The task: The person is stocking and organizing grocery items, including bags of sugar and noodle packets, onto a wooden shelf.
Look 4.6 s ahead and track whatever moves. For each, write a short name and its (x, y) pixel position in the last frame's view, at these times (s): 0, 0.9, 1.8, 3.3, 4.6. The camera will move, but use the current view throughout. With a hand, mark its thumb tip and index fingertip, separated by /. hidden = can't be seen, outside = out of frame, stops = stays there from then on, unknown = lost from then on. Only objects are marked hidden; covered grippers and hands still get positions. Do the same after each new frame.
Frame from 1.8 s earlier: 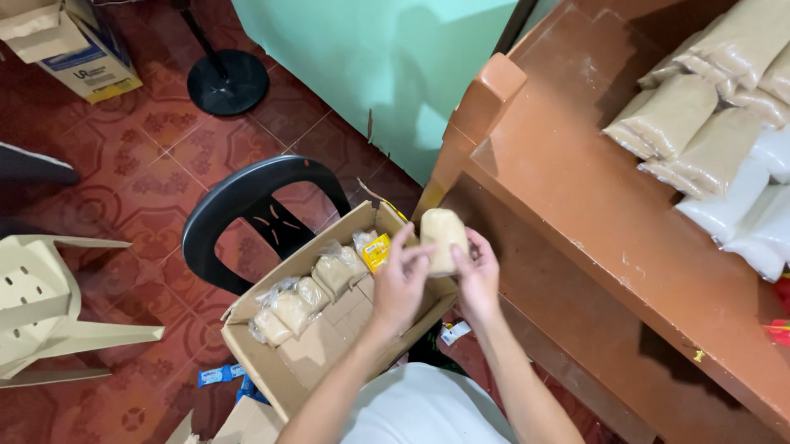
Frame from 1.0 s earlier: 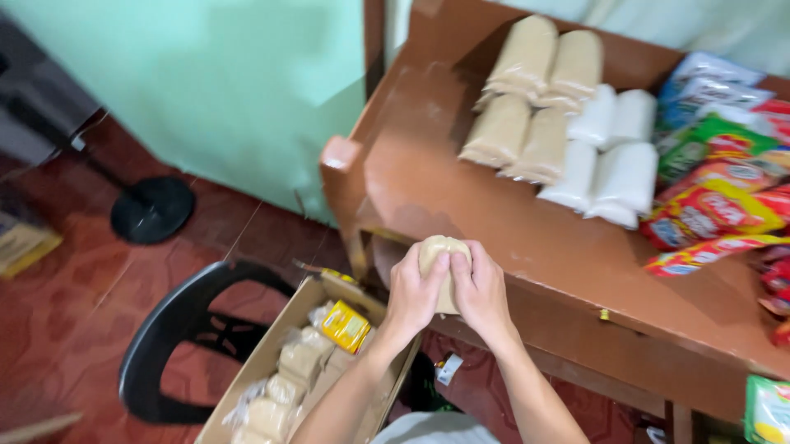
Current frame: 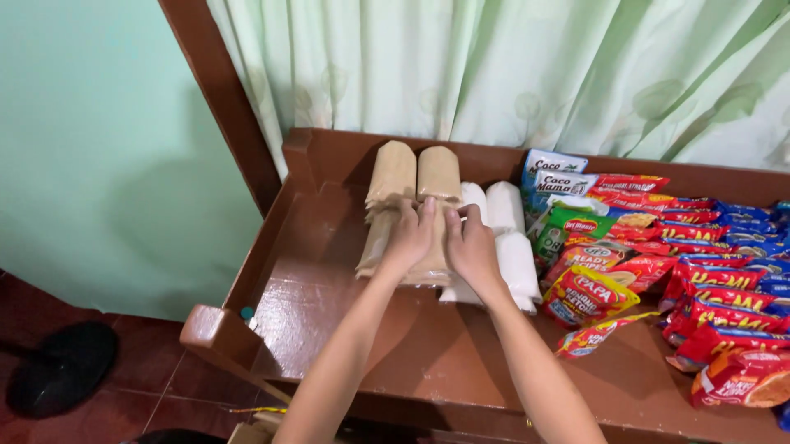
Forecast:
bag of brown sugar: (433, 244) (420, 237) (428, 223) (411, 246) (411, 246)
left hand: (428, 197)/(414, 200) (425, 215)/(423, 182) (428, 208)/(411, 171) (312, 394)/(313, 368) outside
right hand: (450, 210)/(456, 216) (434, 191)/(442, 167) (453, 190)/(469, 164) (321, 389)/(317, 365) outside

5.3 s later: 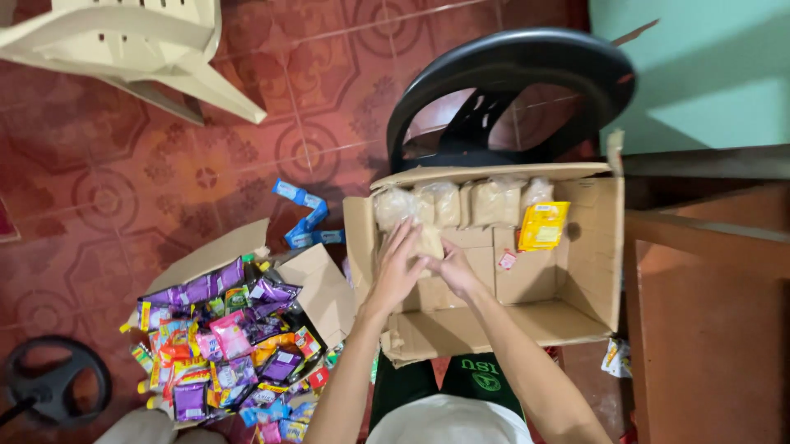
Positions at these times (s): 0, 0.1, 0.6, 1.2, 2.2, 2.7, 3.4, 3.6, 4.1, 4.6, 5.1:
bag of brown sugar: (428, 244) (434, 254) (507, 307) (680, 353) outside outside outside outside stops
left hand: (425, 257)/(419, 224) (432, 255)/(426, 219) (511, 288)/(492, 255) (671, 330)/(660, 306) outside outside outside outside outside outside outside
right hand: (420, 255)/(421, 239) (426, 269)/(425, 248) (516, 297)/(505, 280) (682, 342)/(696, 323) outside outside outside outside outside outside outside

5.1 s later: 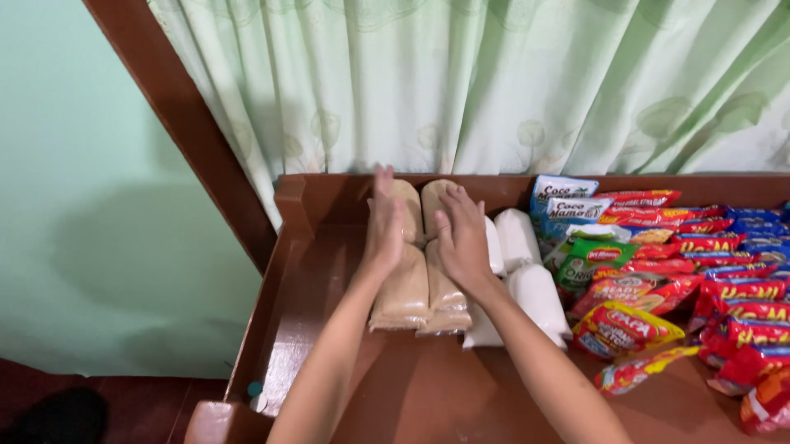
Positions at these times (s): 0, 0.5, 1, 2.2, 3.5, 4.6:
left hand: (407, 200)/(389, 170) (252, 440)/(307, 336) outside outside outside outside
right hand: (435, 215)/(441, 195) outside/(310, 426) outside outside outside outside/(522, 430)

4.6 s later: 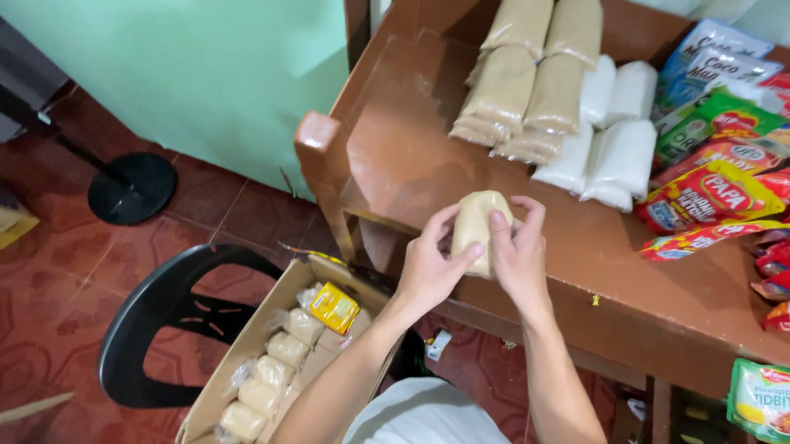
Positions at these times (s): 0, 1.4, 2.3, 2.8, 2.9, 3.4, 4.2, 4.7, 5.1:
bag of brown sugar: (479, 231) (510, 181) (466, 189) stops
bag of brown sugar: (273, 372) (273, 372) (273, 372) (273, 372) (273, 372) (252, 352) (249, 403) (251, 415) (253, 400)
left hand: (478, 249)/(457, 206) (499, 228)/(500, 179) (338, 327)/(334, 309) (271, 443)/(253, 433) outside/(255, 439) outside (252, 432)/(229, 431) (265, 418)/(245, 406) (231, 426)/(229, 408)
right hand: (496, 212)/(515, 200) (508, 223)/(521, 174) (398, 278)/(396, 267) (283, 371)/(288, 365) (278, 383)/(281, 376) (249, 373)/(244, 369) (248, 371)/(245, 365) (199, 421)/(212, 404) (207, 394)/(204, 382)

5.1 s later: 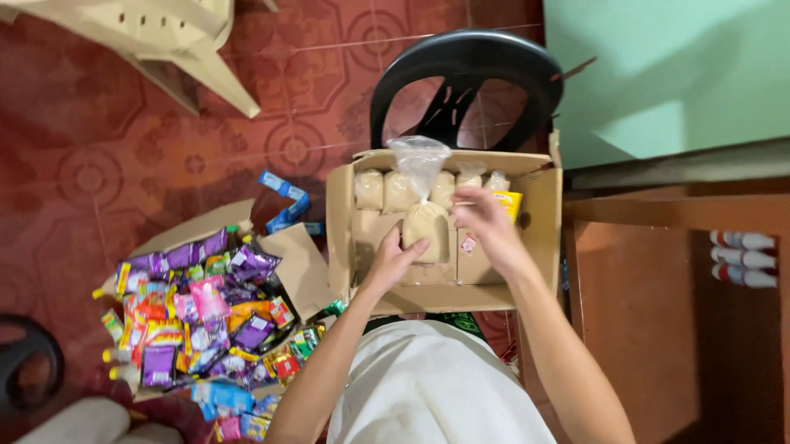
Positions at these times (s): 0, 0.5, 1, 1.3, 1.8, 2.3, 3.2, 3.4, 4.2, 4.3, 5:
bag of brown sugar: (425, 231) (463, 241) (511, 265) (555, 275) (690, 328) outside outside outside outside stops
left hand: (426, 239)/(422, 219) (474, 267)/(465, 231) (508, 290)/(504, 257) (545, 305)/(551, 262) (693, 342)/(680, 288) outside outside outside (719, 337)/(738, 303) (611, 280)/(623, 259) (378, 231)/(375, 215)
right hand: (461, 207)/(461, 193) (463, 235)/(466, 218) (524, 270)/(540, 245) (563, 289)/(577, 256) (733, 339)/(723, 320) outside outside outside (734, 331)/outside (656, 302)/(698, 294) (401, 235)/(411, 231)

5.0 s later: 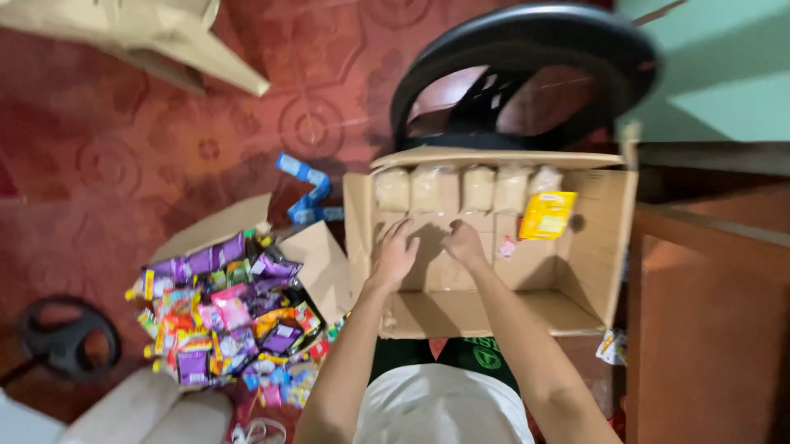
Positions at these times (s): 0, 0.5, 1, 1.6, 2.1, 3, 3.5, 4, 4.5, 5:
bag of brown sugar: (428, 190) (419, 198) (419, 218) (452, 258) (484, 265) (643, 333) outside outside outside outside
left hand: (416, 238)/(411, 220) (409, 241)/(403, 220) (414, 241)/(410, 220) (452, 235)/(440, 210) (464, 236)/(450, 222) (614, 294)/(602, 278) outside outside outside outside
right hand: (442, 233)/(453, 226) (407, 216)/(434, 207) (422, 235)/(435, 234) (457, 276)/(475, 252) (489, 260)/(510, 229) (670, 323)/(659, 304) outside outside outside outside

